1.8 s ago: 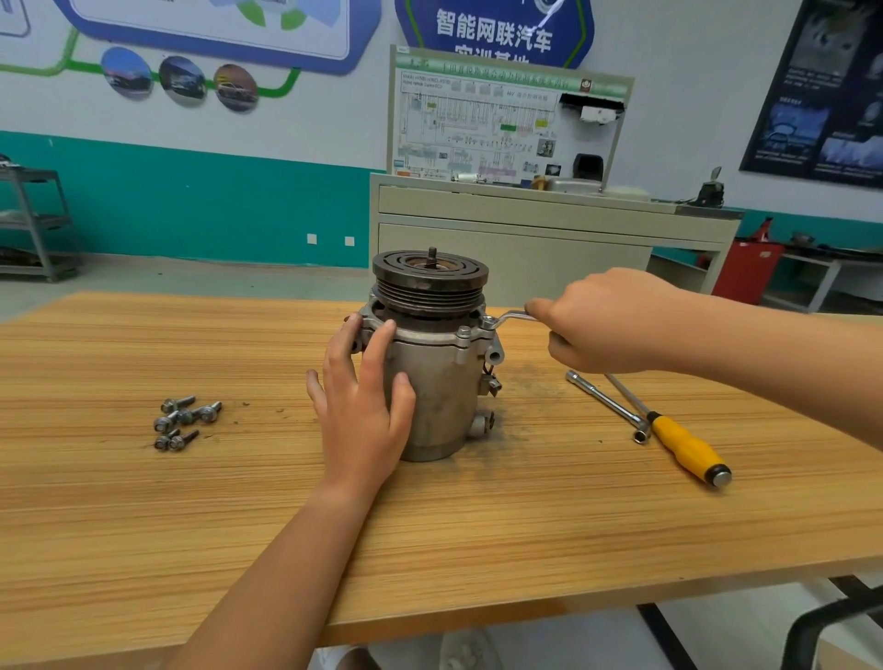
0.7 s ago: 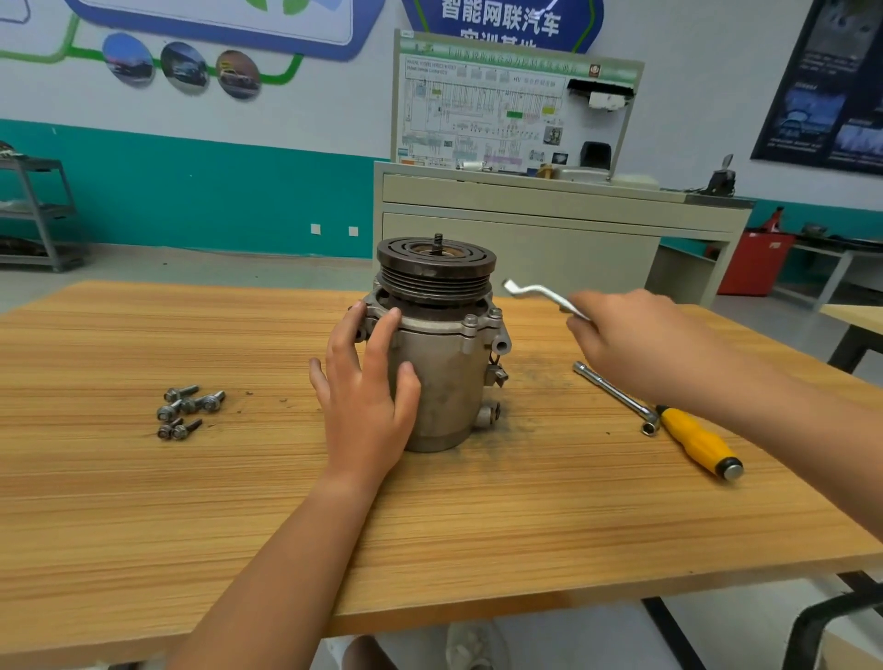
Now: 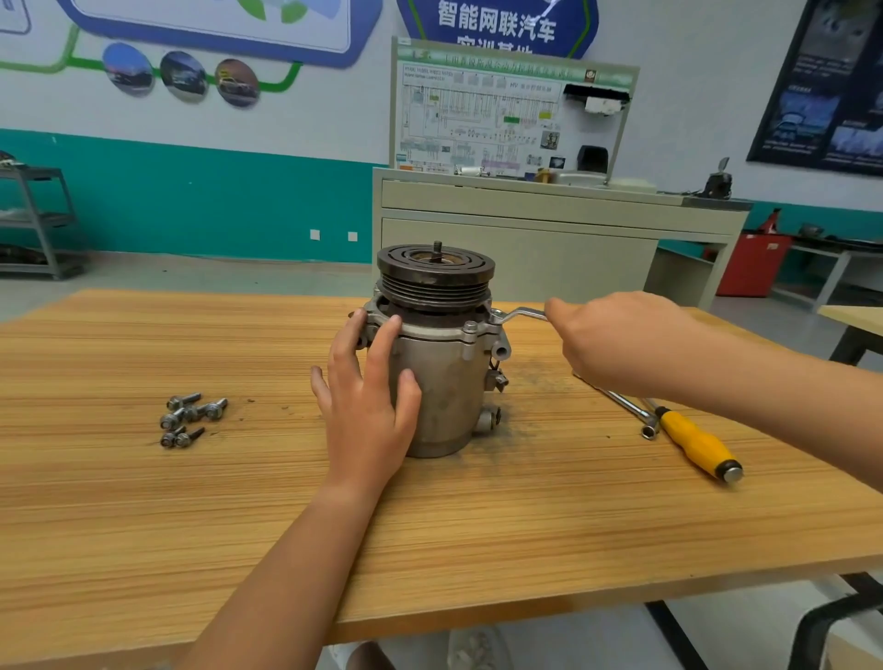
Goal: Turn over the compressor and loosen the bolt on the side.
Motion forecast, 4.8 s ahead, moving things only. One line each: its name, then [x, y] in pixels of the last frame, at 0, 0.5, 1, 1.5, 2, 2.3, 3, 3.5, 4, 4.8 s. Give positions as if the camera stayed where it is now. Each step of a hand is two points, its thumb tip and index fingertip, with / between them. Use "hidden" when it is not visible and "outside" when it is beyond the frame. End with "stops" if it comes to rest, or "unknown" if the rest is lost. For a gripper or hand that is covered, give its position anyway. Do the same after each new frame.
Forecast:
silver offset ring wrench: [528, 312] [503, 298] [543, 289] [495, 324] [498, 308] [523, 306] [543, 311] [523, 309] [509, 311] [524, 328]
left hand: [407, 366]/[396, 314] [408, 366]/[395, 316] [408, 366]/[395, 316] [408, 366]/[395, 314] [406, 367]/[394, 315] [414, 365]/[397, 316] [449, 367]/[401, 320] [450, 366]/[406, 317] [428, 359]/[393, 318] [434, 370]/[403, 320]
right hand: [568, 322]/[560, 318] [525, 283]/[511, 282] [567, 306]/[550, 290] [544, 339]/[513, 310] [555, 321]/[530, 314] [562, 321]/[546, 299] [561, 325]/[546, 308] [581, 318]/[550, 302] [573, 328]/[526, 275] [537, 357]/[533, 324]

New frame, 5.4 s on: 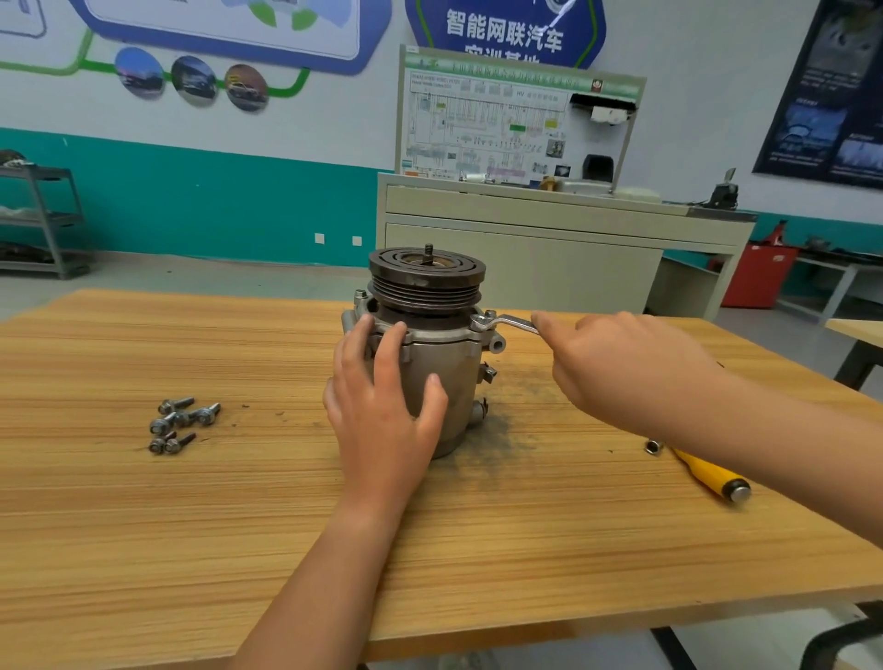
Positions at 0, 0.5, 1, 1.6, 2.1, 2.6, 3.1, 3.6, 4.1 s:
silver offset ring wrench: [519, 323] [521, 316] [486, 299] [531, 327] [510, 317] [504, 303] [559, 242] [507, 320] [508, 319]
left hand: [431, 375]/[401, 325] [420, 372]/[399, 325] [416, 375]/[396, 325] [417, 373]/[395, 325] [416, 373]/[397, 325] [414, 372]/[397, 325] [415, 371]/[396, 326] [413, 374]/[395, 326] [413, 381]/[395, 329]
right hand: [561, 338]/[526, 301] [569, 316]/[529, 291] [513, 304]/[491, 295] [552, 337]/[540, 331] [541, 323]/[536, 321] [548, 299]/[520, 289] [558, 269]/[550, 249] [560, 339]/[529, 304] [547, 330]/[519, 286]

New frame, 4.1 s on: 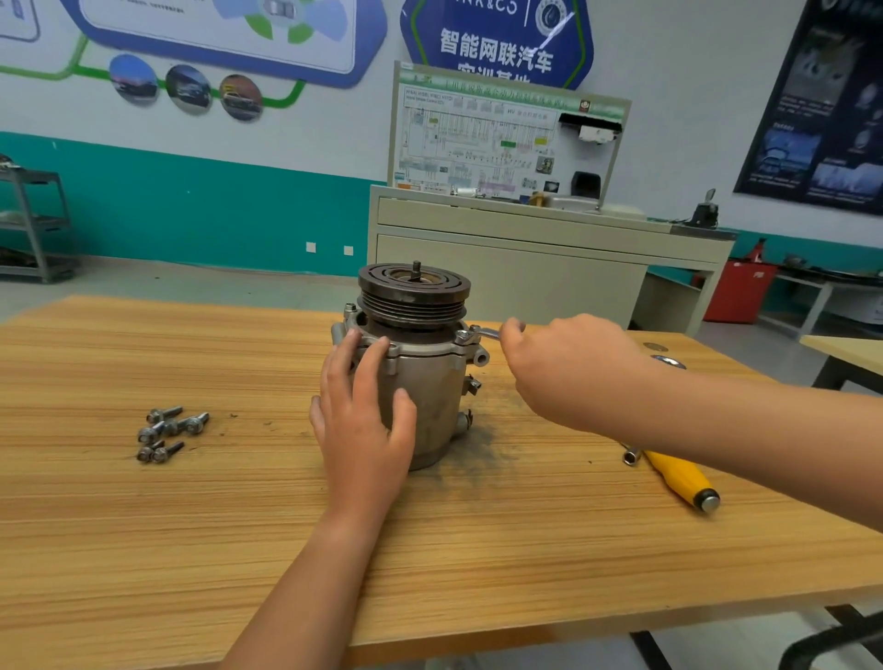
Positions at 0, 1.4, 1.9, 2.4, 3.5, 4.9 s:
silver offset ring wrench: [491, 333] [518, 350] [499, 338] [507, 327] [507, 338] [473, 314]
left hand: [399, 392]/[383, 342] [398, 394]/[383, 340] [401, 393]/[384, 344] [373, 390]/[357, 327] [362, 401]/[344, 338] [364, 407]/[352, 345]
right hand: [528, 344]/[502, 302] [529, 364]/[533, 354] [548, 352]/[526, 327] [563, 337]/[539, 321] [560, 345]/[530, 331] [506, 305]/[489, 301]

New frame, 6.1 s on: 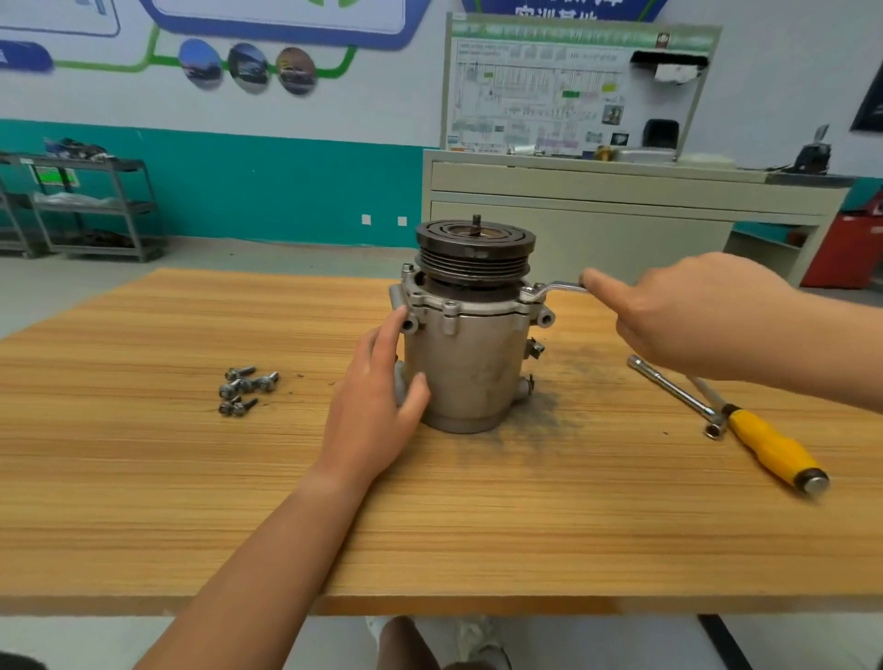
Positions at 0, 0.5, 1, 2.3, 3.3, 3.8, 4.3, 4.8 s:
silver offset ring wrench: [566, 287] [551, 274] [583, 257] [574, 280] [600, 293] [562, 292] [571, 284] [537, 269]
right hand: [605, 298]/[567, 258] [614, 268]/[584, 258] [616, 285]/[609, 273] [634, 282]/[592, 263] [611, 309]/[601, 305] [618, 304]/[597, 301] [604, 288]/[589, 268] [546, 258]/[533, 243]

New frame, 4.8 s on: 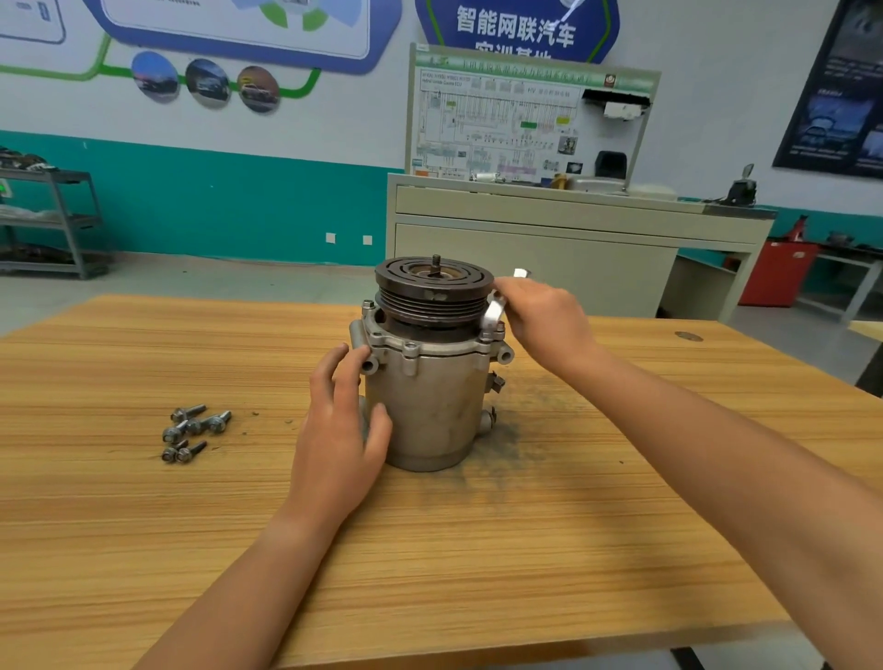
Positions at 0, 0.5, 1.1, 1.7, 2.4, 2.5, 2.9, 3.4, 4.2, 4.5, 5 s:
silver offset ring wrench: [497, 305] [541, 342] [515, 334] [524, 316] [532, 334] [526, 332] [509, 324] [515, 326] [523, 324] [524, 317] [567, 250]
left hand: [378, 404]/[366, 345] [376, 403]/[365, 345] [427, 362]/[360, 315] [423, 335]/[323, 307] [443, 367]/[344, 306] [438, 372]/[354, 315] [424, 373]/[371, 326] [428, 379]/[377, 330] [422, 378]/[376, 328] stops
right hand: [505, 294]/[492, 279] [559, 358]/[531, 326] [559, 356]/[523, 295] [597, 327]/[552, 294] [594, 356]/[533, 301] [595, 352]/[529, 298] [573, 332]/[528, 309] [577, 351]/[547, 325] [573, 333]/[537, 297] [578, 320]/[560, 315] [541, 268]/[541, 253]

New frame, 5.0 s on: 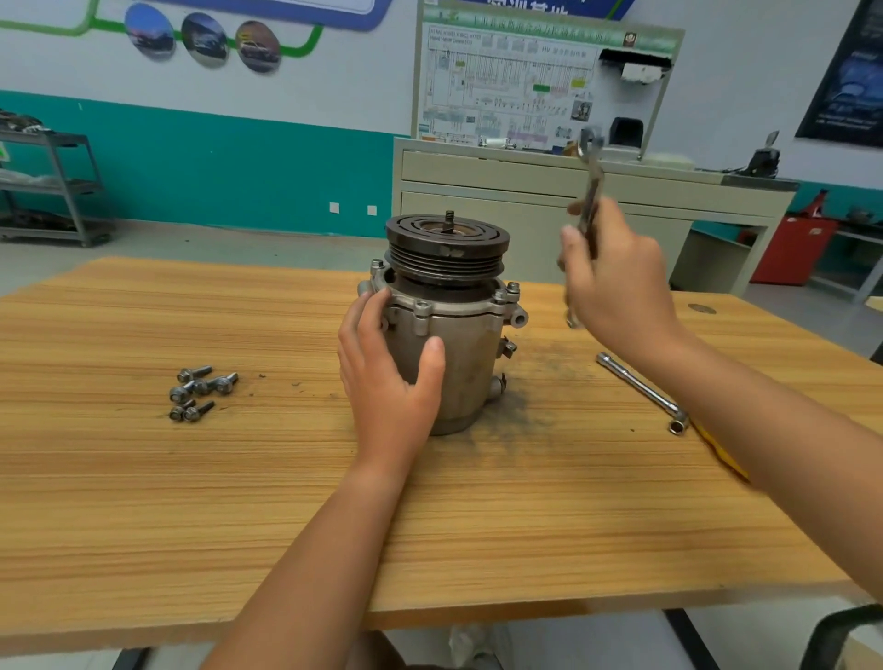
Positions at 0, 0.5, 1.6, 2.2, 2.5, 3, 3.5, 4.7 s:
silver offset ring wrench: [589, 204] [536, 289] [531, 278] [575, 246] [567, 296] [534, 291] [543, 290] [589, 276]
left hand: [433, 336]/[391, 286] [431, 336]/[391, 288] [423, 338]/[391, 283] [406, 325]/[389, 288] [407, 347]/[389, 283] [406, 350]/[374, 291] [401, 348]/[372, 305] [401, 345]/[373, 302]
right hand: [561, 224]/[561, 209] [587, 296]/[563, 295] [564, 269]/[541, 262] [584, 272]/[581, 257] [578, 305]/[564, 289] [597, 309]/[555, 263] [597, 300]/[564, 278] [593, 291]/[612, 304]

